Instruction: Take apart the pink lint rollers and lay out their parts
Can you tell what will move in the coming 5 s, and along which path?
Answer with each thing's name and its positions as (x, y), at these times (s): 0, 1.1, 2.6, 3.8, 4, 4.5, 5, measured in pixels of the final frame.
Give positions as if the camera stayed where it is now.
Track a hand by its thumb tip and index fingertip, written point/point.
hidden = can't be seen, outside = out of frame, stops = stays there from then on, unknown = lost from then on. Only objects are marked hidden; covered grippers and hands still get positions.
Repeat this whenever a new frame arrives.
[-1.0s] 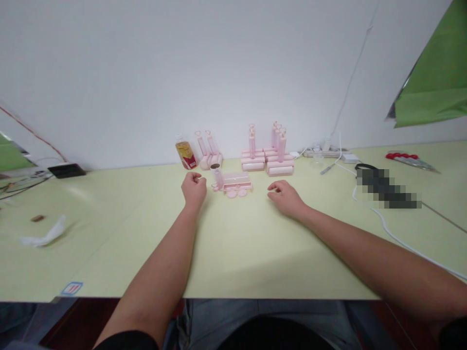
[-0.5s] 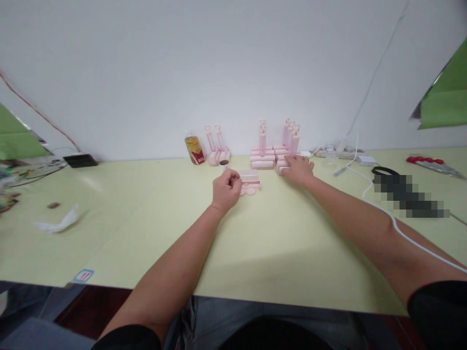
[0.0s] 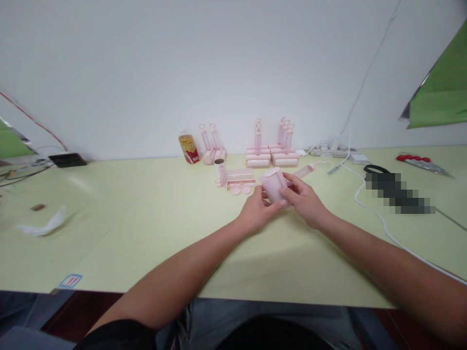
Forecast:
pink lint roller frame: (280, 181) (301, 174) (294, 175) (260, 231) (260, 231) (261, 231) (263, 228)
clear plastic roller cover: (271, 190) (276, 170) hidden (276, 174) stops
white sticky paper roll: (273, 189) (293, 182) (284, 182) (263, 214) stops
translucent pink handle tube: (301, 173) (316, 165) (313, 169) (272, 259) stops
left hand: (281, 202)/(272, 188) (278, 177)/(276, 166) (278, 163)/(279, 165) (271, 228)/(268, 218) (272, 230)/(270, 220) (272, 230)/(271, 220) (273, 225)/(273, 219)
right hand: (282, 186)/(281, 172) (305, 171)/(295, 171) (293, 179)/(289, 171) (276, 222)/(274, 209) (276, 221)/(275, 211) (278, 220)/(276, 211) (279, 217)/(279, 208)

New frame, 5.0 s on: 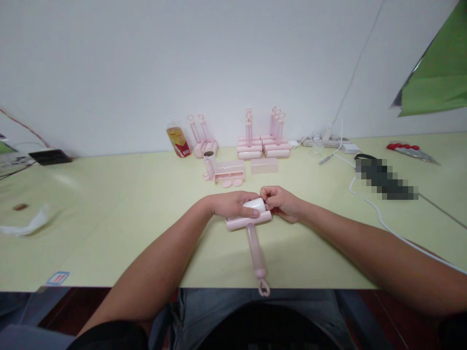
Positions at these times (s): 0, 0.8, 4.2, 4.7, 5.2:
pink lint roller frame: (249, 221) (255, 213) stops
white sticky paper roll: (253, 205) (243, 187) (263, 177) stops
translucent pink handle tube: (256, 250) (265, 238) (270, 237) stops
pink heart-shaped handle cap: (263, 287) (276, 269) (283, 266) stops
left hand: (260, 217)/(262, 211) (253, 186)/(251, 176) unknown
right hand: (267, 209)/(267, 200) (270, 202)/(268, 198) (264, 188)/(264, 181) stops

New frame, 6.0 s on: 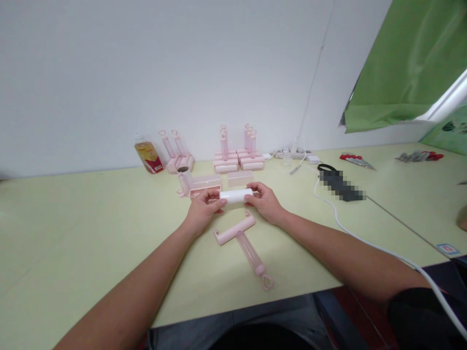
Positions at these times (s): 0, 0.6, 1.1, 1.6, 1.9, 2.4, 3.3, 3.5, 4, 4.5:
pink lint roller frame: (236, 230) (236, 230) (236, 230) (236, 230) (236, 230) (236, 230) (236, 230) (236, 230) (230, 214) (230, 211)
white sticky paper roll: (236, 195) (231, 199) (232, 203) (229, 200) (229, 199) (248, 188) (262, 174) stops
round pink end cap: hidden hidden hidden hidden (212, 201) (217, 200) (231, 204) stops
translucent pink handle tube: (250, 253) (250, 253) (250, 253) (250, 253) (250, 253) (250, 253) (250, 253) (250, 253) (252, 220) (252, 210)
left hand: (227, 201)/(221, 196) (220, 197)/(216, 199) (223, 201)/(216, 199) (220, 198)/(212, 198) (219, 198)/(210, 198) (225, 200)/(216, 199) (231, 210)/(237, 205) (235, 209)/(237, 208) (235, 213)/(227, 221) (233, 211)/(238, 207)
right hand: (245, 197)/(247, 188) (247, 196)/(244, 191) (247, 203)/(243, 197) (251, 200)/(248, 195) (249, 201)/(246, 196) (259, 183)/(260, 176) (265, 169)/(260, 166) (264, 173)/(261, 167) (249, 218)/(254, 222) (253, 221)/(248, 213)

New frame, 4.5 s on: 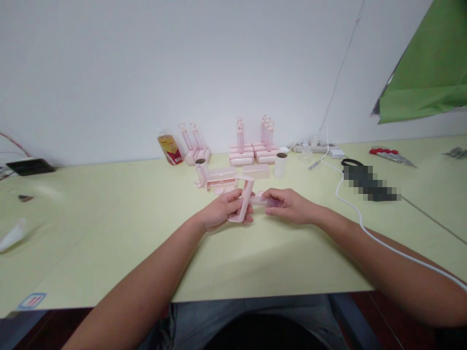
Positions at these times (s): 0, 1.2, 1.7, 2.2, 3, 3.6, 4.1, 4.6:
pink lint roller frame: (244, 201) (240, 179) (261, 183) stops
clear plastic roller cover: (256, 172) (256, 172) (256, 172) (265, 168) (261, 171) (258, 173) stops
translucent pink handle tube: (266, 202) (264, 204) (253, 213) (251, 205) (251, 202) (269, 176) (270, 170) (272, 169)
left hand: (248, 202)/(252, 198) (241, 183)/(238, 185) (255, 183)/(254, 180) (259, 172)/(262, 161) (257, 183)/(260, 166) (258, 191)/(255, 168) (252, 186)/(254, 168) (255, 184)/(253, 168)
right hand: (268, 213)/(262, 205) (271, 208)/(263, 202) (259, 214)/(254, 211) (256, 207)/(255, 205) (255, 205)/(253, 202) (267, 182)/(264, 177) (270, 178)/(268, 179) (271, 176)/(268, 176)

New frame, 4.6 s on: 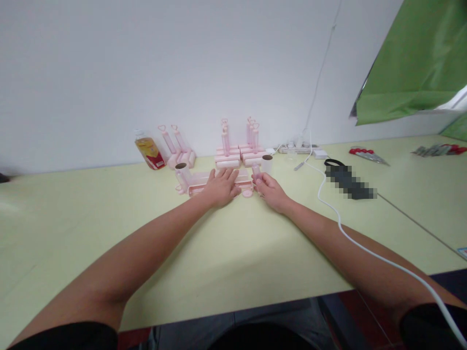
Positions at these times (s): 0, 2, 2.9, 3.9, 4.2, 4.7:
translucent pink handle tube: (257, 174) (270, 167) (261, 198) (268, 174) (263, 171) (250, 177)
pink heart-shaped handle cap: hidden (270, 187) (238, 212) (239, 206) (240, 207) (237, 202)
left hand: (241, 189)/(239, 172) (259, 221)/(255, 200) (244, 212)/(244, 235) (240, 207)/(246, 225) (245, 212)/(247, 224) (242, 207)/(245, 217)
right hand: (256, 180)/(254, 180) (269, 166)/(268, 172) (253, 192)/(259, 203) (263, 181)/(267, 182) (259, 178)/(264, 179) (254, 188)/(256, 187)

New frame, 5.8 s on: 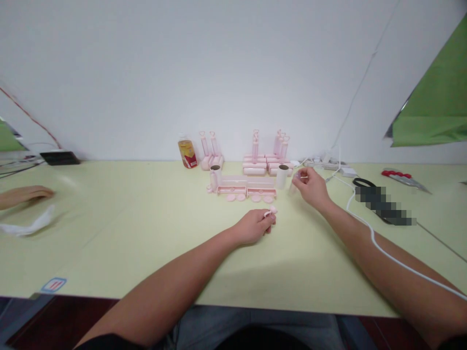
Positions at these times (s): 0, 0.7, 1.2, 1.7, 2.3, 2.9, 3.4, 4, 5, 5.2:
pink heart-shaped handle cap: (271, 211) (270, 210) (263, 205) (284, 191) (289, 188) (278, 191) (278, 191) (278, 191) hidden hidden
pink lint roller with heart handle: hidden hidden hidden hidden (280, 154) (280, 154) (290, 147) (310, 133) (287, 193) (285, 195)
clear plastic roller cover: hidden hidden hidden hidden hidden hidden hidden (301, 150) (233, 203) (233, 202)
left hand: (277, 217)/(271, 230) (276, 215)/(273, 227) (265, 211)/(264, 221) (266, 221)/(266, 223) (266, 223)/(265, 227) (267, 226)/(266, 229) (267, 227)/(265, 230) (268, 210)/(265, 211) (231, 208)/(231, 193) (232, 208)/(233, 193)
right hand: (295, 180)/(297, 175) (286, 183)/(292, 172) (272, 211)/(259, 206) (282, 193)/(281, 195) (289, 190)/(288, 187) (298, 174)/(295, 172) unknown

